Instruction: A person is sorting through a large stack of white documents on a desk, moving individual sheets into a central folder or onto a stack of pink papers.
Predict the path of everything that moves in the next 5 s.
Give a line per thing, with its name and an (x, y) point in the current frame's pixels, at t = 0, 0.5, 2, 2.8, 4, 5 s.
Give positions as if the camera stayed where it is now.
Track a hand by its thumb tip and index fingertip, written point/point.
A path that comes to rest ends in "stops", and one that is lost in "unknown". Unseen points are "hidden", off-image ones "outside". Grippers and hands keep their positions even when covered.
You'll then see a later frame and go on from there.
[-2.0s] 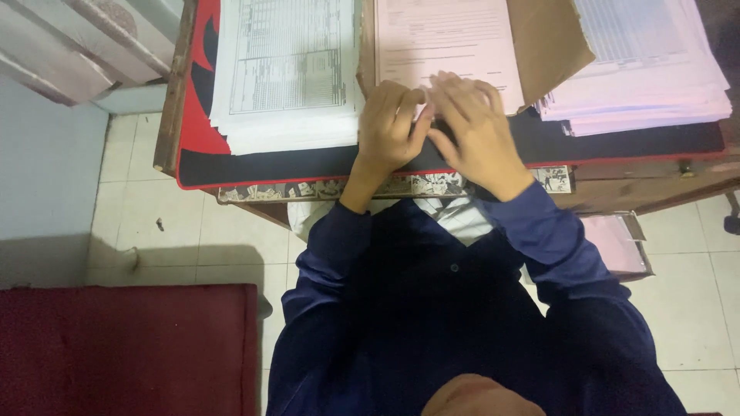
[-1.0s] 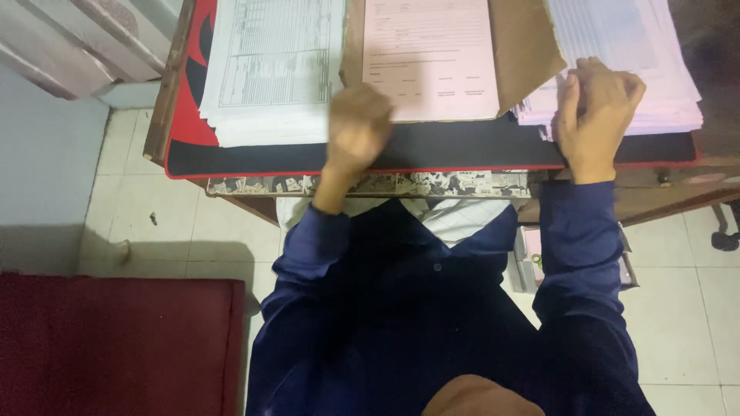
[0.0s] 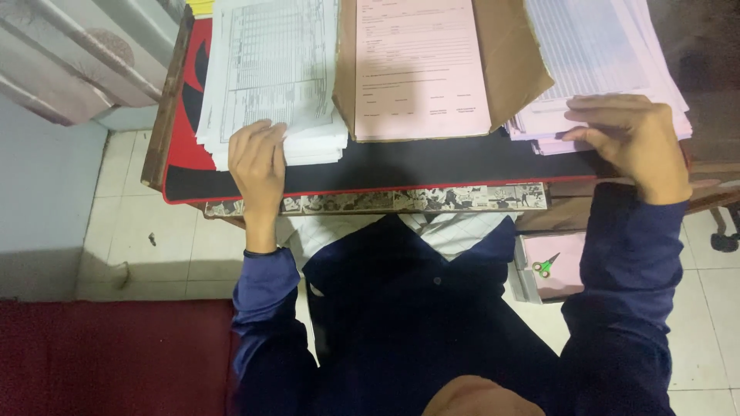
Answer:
white printed form sheet: (275, 67) (276, 65) (266, 68) (401, 68) (387, 68) hidden
pink sheet with dense table: (590, 52) (584, 46) (594, 51) (597, 52) (463, 59) (416, 66)
left hand: (276, 131)/(284, 126) (276, 129)/(279, 120) (254, 125)/(249, 102) (416, 106)/(436, 90) (425, 125)/(409, 99) (437, 144)/(419, 111)
right hand: (568, 134)/(569, 123) (581, 102)/(576, 98) (594, 95)/(581, 83) (596, 95)/(584, 85) (500, 106)/(473, 63) (501, 113)/(501, 96)

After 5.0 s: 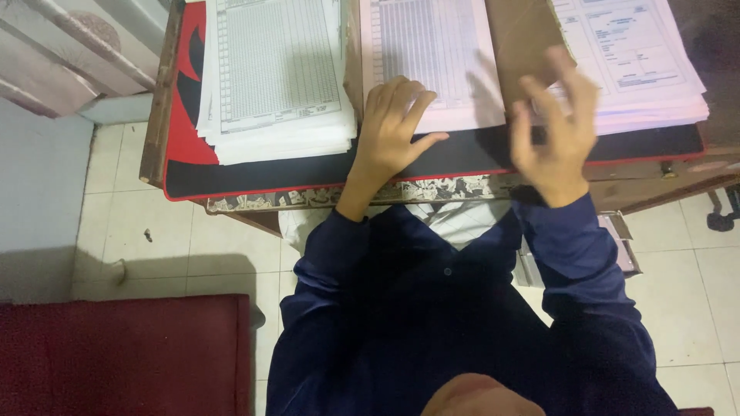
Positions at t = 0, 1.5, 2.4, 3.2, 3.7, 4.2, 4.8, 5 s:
white sheet with dense table: (277, 62) (277, 62) (277, 62) (277, 60) (278, 54) (268, 61) (434, 51) (438, 54)
pink sheet with four receipt boxes: (619, 49) (619, 49) (613, 41) (614, 38) (614, 34) (619, 46) (623, 40) (624, 41)
left hand: (449, 134)/(431, 99) (332, 106)/(303, 70) (279, 126)/(288, 127) (288, 125)/(284, 118) (288, 115)/(286, 104) (260, 117)/(262, 94) (408, 90)/(443, 73) (431, 100)/(450, 83)
right hand: (521, 100)/(523, 82) (590, 88)/(588, 69) (629, 122)/(599, 94) (614, 96)/(608, 79) (624, 91)/(611, 68) (618, 91)/(606, 68) stops

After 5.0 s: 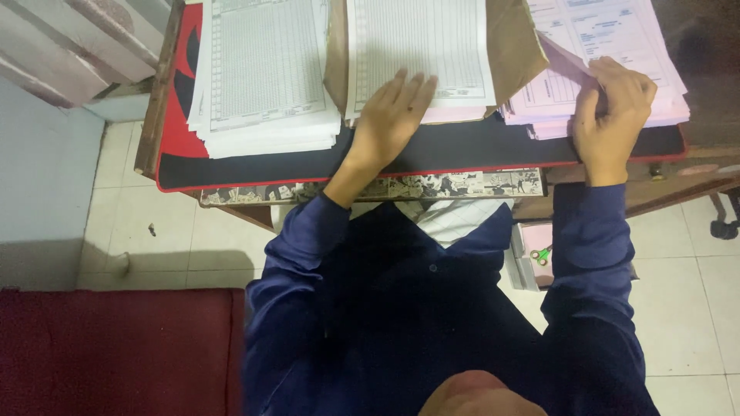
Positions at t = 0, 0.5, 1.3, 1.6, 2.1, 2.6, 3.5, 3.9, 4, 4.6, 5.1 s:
pink sheet with four receipt boxes: (599, 40) (592, 37) (409, 47) (395, 50) (405, 56) stops
left hand: (415, 98)/(431, 80) (433, 121)/(425, 86) (376, 109)/(371, 104) (395, 105)/(388, 96) (428, 119)/(408, 85) (364, 78)/(355, 67) (301, 117)/(283, 90) (266, 135)/(273, 116) (261, 136)/(273, 120) (268, 117)/(270, 117) (265, 115)/(270, 116)
right hand: (597, 85)/(586, 67) (613, 73)/(603, 57) (425, 108)/(404, 82) (394, 140)/(400, 98) (510, 81)/(525, 48) (517, 80)/(521, 57) (564, 102)/(577, 80) (599, 117)/(569, 94) (607, 116)/(570, 94) (614, 95)/(590, 87) (615, 106)/(596, 99)

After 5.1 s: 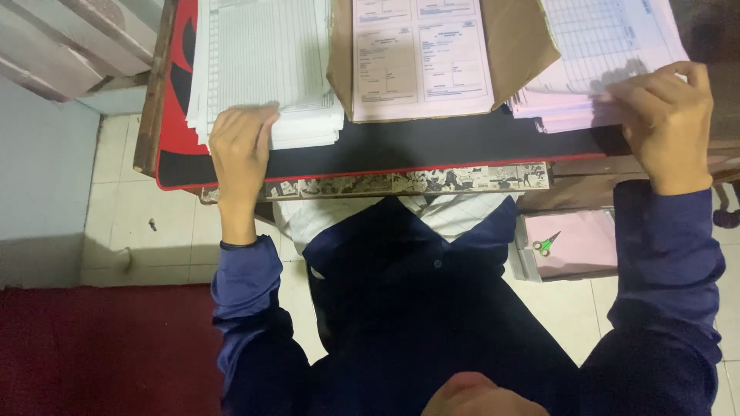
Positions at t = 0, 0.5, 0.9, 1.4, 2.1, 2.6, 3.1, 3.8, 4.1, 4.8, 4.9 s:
white sheet with dense table: (266, 55) (266, 55) (257, 48) (316, 27) (426, 40) (422, 35) hidden hidden hidden hidden hidden
pink sheet with blue grid: (607, 44) (613, 43) (606, 36) (612, 36) (613, 22) outside (419, 16) (416, 52) stops
left hand: (273, 113)/(277, 113) (269, 110)/(272, 109) (269, 104)/(270, 91) (323, 54)/(353, 19) (455, 129)/(443, 84) (442, 113)/(428, 85) (411, 116)/(408, 115) (442, 120)/(424, 94) (442, 117)/(421, 90) (292, 129)/(288, 107) (278, 134)/(289, 110)
right hand: (632, 98)/(613, 92) (621, 101)/(620, 88) (610, 76)/(624, 94) (617, 80)/(621, 101) (630, 80)/(628, 99) (628, 65)/(609, 27) (436, 86)/(425, 70) (589, 63)/(592, 43) (573, 68)/(564, 66) (542, 91)/(554, 74) (537, 104)/(553, 77)

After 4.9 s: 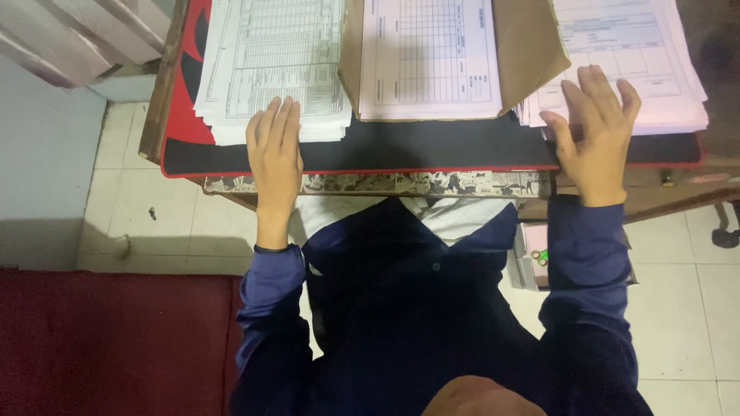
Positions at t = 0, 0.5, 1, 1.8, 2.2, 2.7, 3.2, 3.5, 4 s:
white printed form sheet: (275, 58) (271, 48) (278, 55) (322, 57) (445, 54) (434, 61) (419, 69) (382, 67) hidden
pink invoice sheet: (619, 49) (614, 45) (617, 52) (619, 63) (623, 61) (617, 54) (614, 68) (444, 60) (417, 73)
left hand: (285, 127)/(297, 103) (288, 110)/(294, 100) (286, 106)/(289, 99) (280, 81)/(286, 46) (399, 72)/(432, 45) (416, 101)/(434, 83) (441, 121)/(432, 89) (430, 106)/(419, 95) (347, 105)/(343, 68)
right hand: (545, 111)/(562, 85) (602, 121)/(579, 83) (609, 80)/(609, 72) (605, 80)/(598, 73) (607, 82)/(600, 72) (612, 82)/(603, 63) (666, 51)/(652, 31) (493, 87)/(473, 46) (398, 125)/(404, 86)

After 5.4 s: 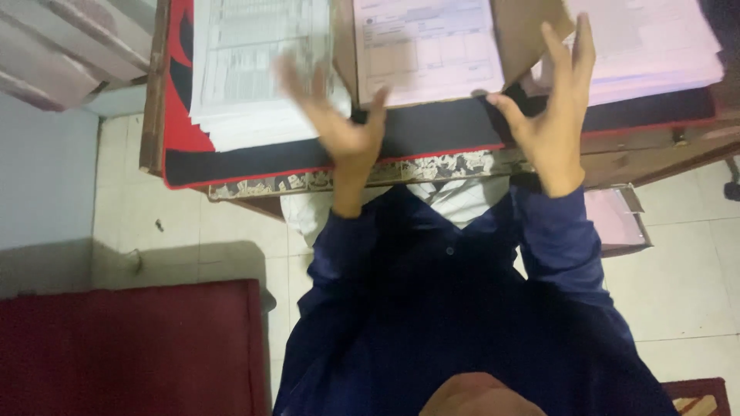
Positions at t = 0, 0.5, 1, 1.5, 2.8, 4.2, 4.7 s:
white printed form sheet: (264, 53) (264, 53) (261, 46) (258, 42) (251, 56) (260, 35) (263, 34)
pink printed form sheet: (642, 37) (642, 37) outside outside outside outside outside
left hand: (374, 91)/(290, 74) (255, 128)/(279, 93) (263, 105)/(274, 100) (279, 102)/(270, 96) (266, 97)/(260, 85) stops
right hand: (488, 90)/(549, 27) (593, 76)/(584, 57) (635, 78)/(610, 48) (595, 49)/(613, 53) (617, 57)/(609, 56) (613, 53)/(606, 59) (603, 53)/(600, 48)

